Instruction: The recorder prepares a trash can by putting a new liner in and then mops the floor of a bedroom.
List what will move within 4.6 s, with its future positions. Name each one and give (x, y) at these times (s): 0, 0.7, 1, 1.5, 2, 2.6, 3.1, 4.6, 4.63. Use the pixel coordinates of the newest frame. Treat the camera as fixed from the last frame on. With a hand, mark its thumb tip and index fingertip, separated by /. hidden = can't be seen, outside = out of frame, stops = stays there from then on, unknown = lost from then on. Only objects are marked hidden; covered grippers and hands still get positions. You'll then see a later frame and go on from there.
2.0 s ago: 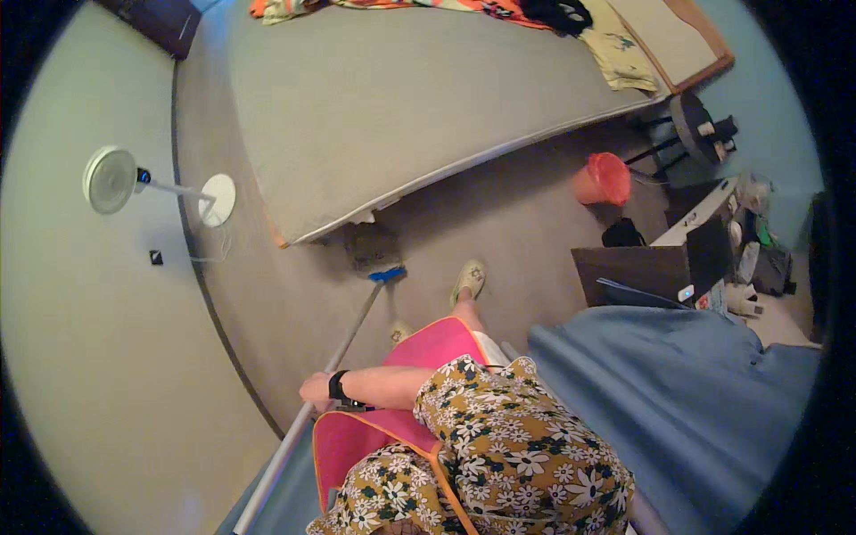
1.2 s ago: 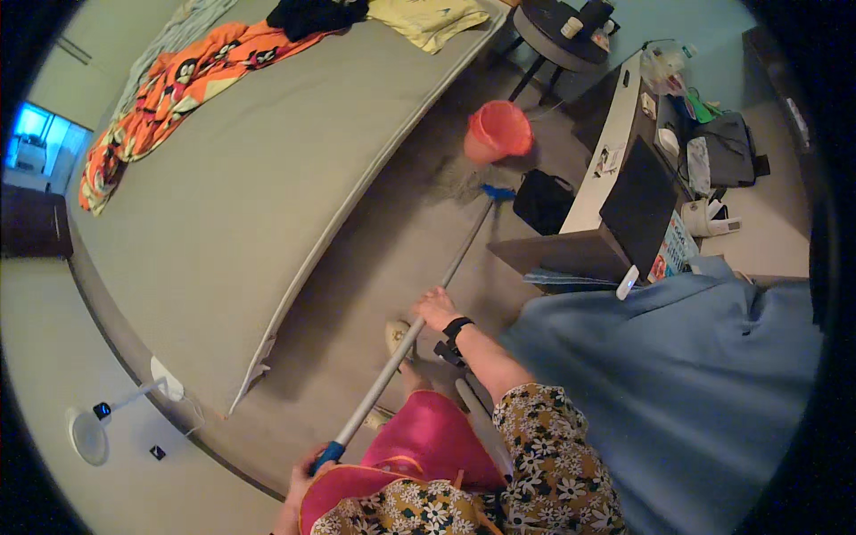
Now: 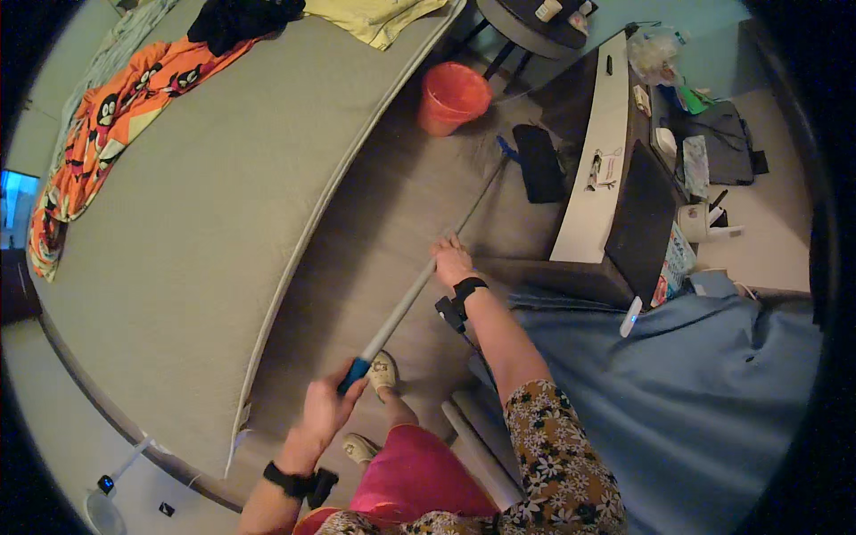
string mop with silver and blue handle: (459, 231) (403, 347) (434, 337) (328, 490) outside outside (553, 443) hidden hidden
left hand: (363, 385)/(349, 364) (254, 460)/(244, 437) (310, 455)/(298, 431) outside outside outside (170, 277)/(186, 236) (486, 184)/(476, 179) (485, 178)/(475, 175)
right hand: (439, 266)/(436, 251) (379, 351)/(374, 344) (424, 324)/(422, 313) (316, 444)/(313, 437) (315, 490)/(312, 484) (396, 456)/(396, 453) (549, 407)/(555, 403) (541, 330)/(544, 337) (539, 325)/(542, 331)

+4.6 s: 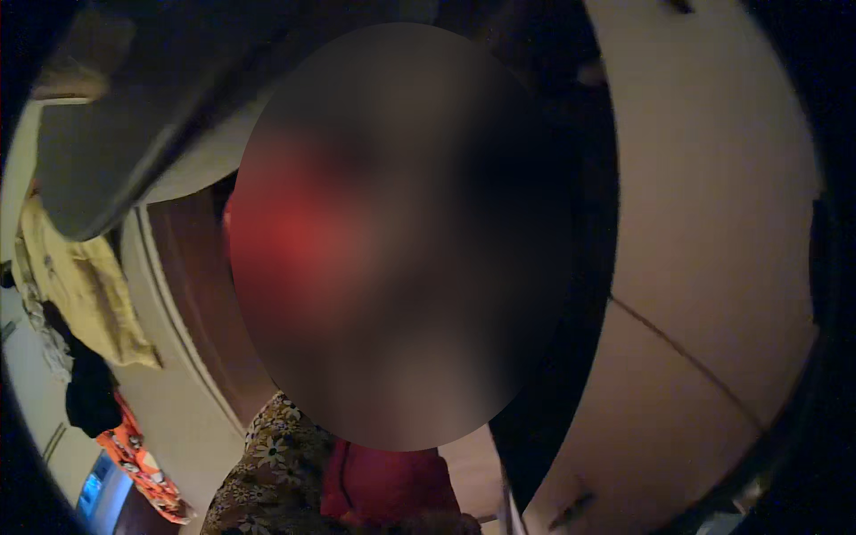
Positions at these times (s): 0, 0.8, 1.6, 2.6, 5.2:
left hand: (436, 256)/(421, 245) (475, 218)/(464, 203) outside/(196, 529) (35, 206)/(47, 187) unknown
right hand: (529, 521)/(538, 514) (538, 494)/(548, 486) (483, 513)/(494, 499) outside outside

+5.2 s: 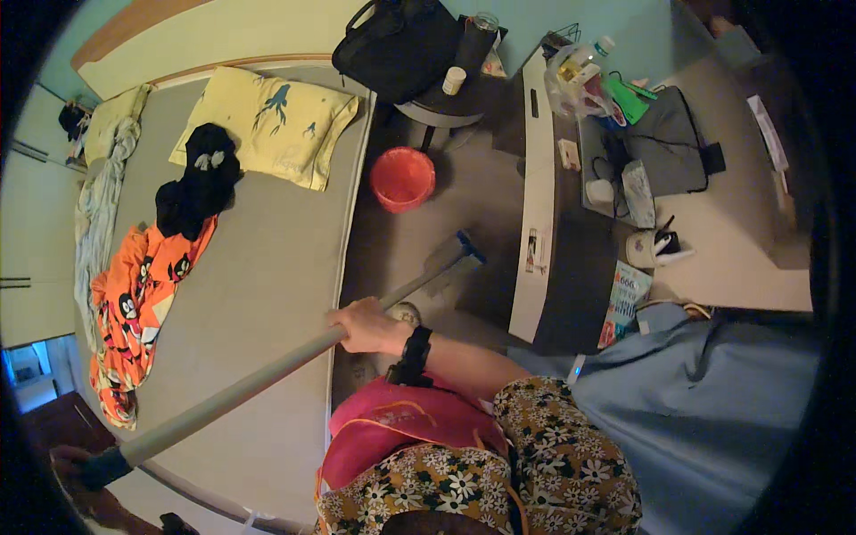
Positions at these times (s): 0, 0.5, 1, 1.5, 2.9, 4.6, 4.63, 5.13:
string mop with silver and blue handle: (393, 297) (451, 189) (436, 223) (395, 323) (402, 314) (442, 384) (439, 385) (383, 465)
right hand: (343, 335)/(340, 328) (419, 230)/(417, 223) (422, 258)/(419, 254) (381, 366)/(378, 359) (409, 323)/(410, 316) (438, 394)/(428, 384) (434, 398)/(424, 389) (396, 482)/(387, 479)

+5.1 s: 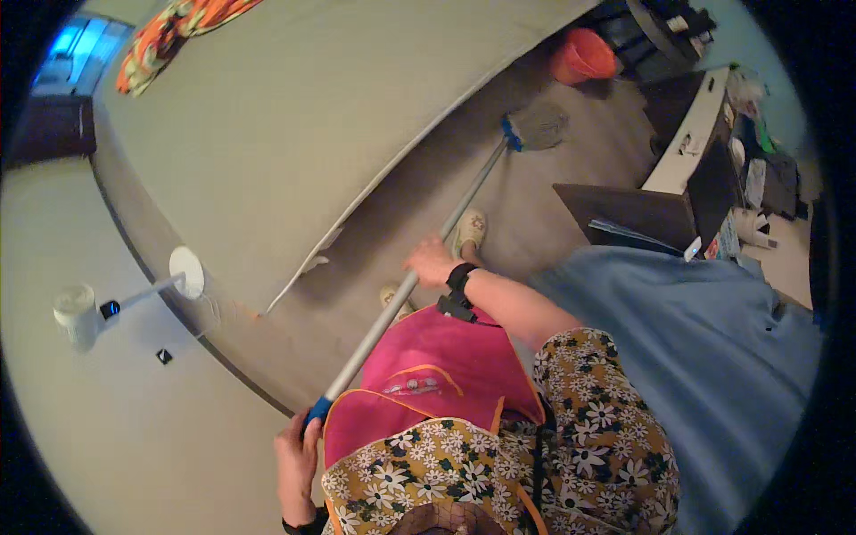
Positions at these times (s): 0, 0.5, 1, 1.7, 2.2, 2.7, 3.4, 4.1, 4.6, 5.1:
string mop with silver and blue handle: (447, 230) (316, 386) (422, 290) (532, 228) (337, 415) (334, 429) (546, 322) (422, 417) (379, 471) (399, 504)
left hand: (315, 424)/(310, 415) outside (293, 457)/(303, 460) (445, 399)/(433, 373) outside outside (374, 428)/(370, 420) (250, 461)/(245, 456) (192, 482)/(197, 475) outside
right hand: (424, 280)/(413, 272) (312, 438)/(310, 433) (399, 324)/(391, 319) (499, 246)/(498, 237) (325, 444)/(326, 442) (310, 456)/(310, 453) (497, 325)/(496, 313) (385, 391)/(388, 385) (345, 414)/(350, 413) (365, 429)/(364, 415)

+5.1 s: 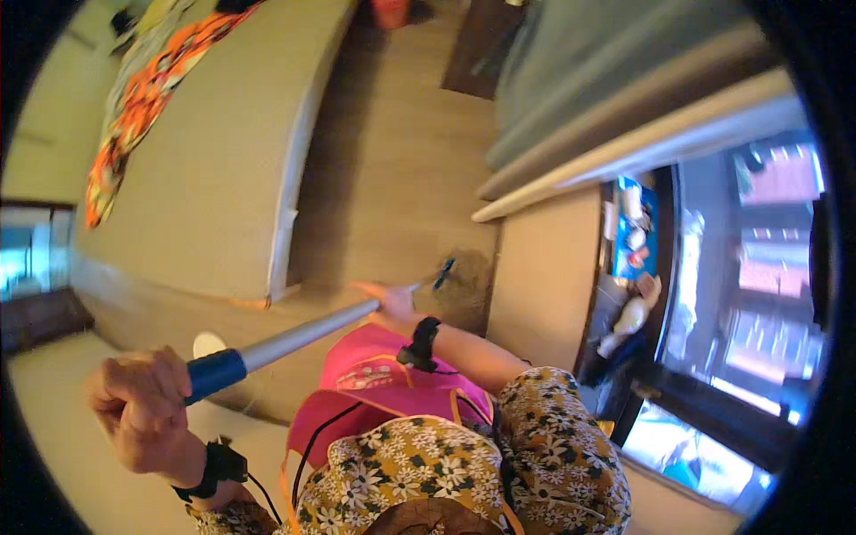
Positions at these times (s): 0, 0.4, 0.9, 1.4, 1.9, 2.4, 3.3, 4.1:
string mop with silver and blue handle: (407, 290) (364, 250) (332, 332) (284, 461) (303, 442) (383, 305) (340, 366) (381, 452)
left hand: (132, 400)/(142, 417) (196, 456)/(209, 475) (226, 524)/(239, 534) outside outside (222, 441)/(230, 449) (147, 368)/(153, 372) (287, 421)/(291, 421)
right hand: (367, 313)/(353, 289) (364, 294)/(340, 273) (344, 367)/(324, 352) (308, 491)/(294, 488) (310, 475)/(305, 471) (371, 324)/(364, 314) (311, 353)/(313, 348) (371, 425)/(376, 420)

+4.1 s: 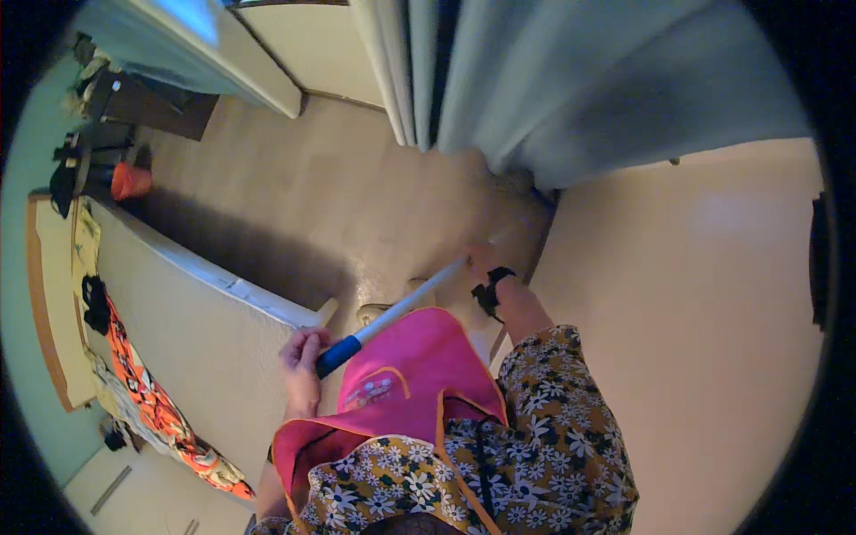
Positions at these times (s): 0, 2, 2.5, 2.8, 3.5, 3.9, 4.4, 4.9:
string mop with silver and blue handle: (468, 257) (456, 305) (338, 266) (269, 349) (265, 376) (243, 401) (229, 425) (233, 412)
left hand: (313, 336)/(322, 334) (116, 337)/(152, 319) (140, 466)/(145, 457) (137, 528)/(136, 519) (116, 522)/(134, 524) outside (162, 506)/(174, 511) (175, 500)/(185, 504)
right hand: (462, 263)/(458, 255) (410, 279)/(415, 264) (320, 278)/(314, 268) (279, 352)/(273, 346) (285, 363)/(274, 360) (291, 369)/(282, 368) (287, 366)/(280, 359) (275, 374)/(271, 367)

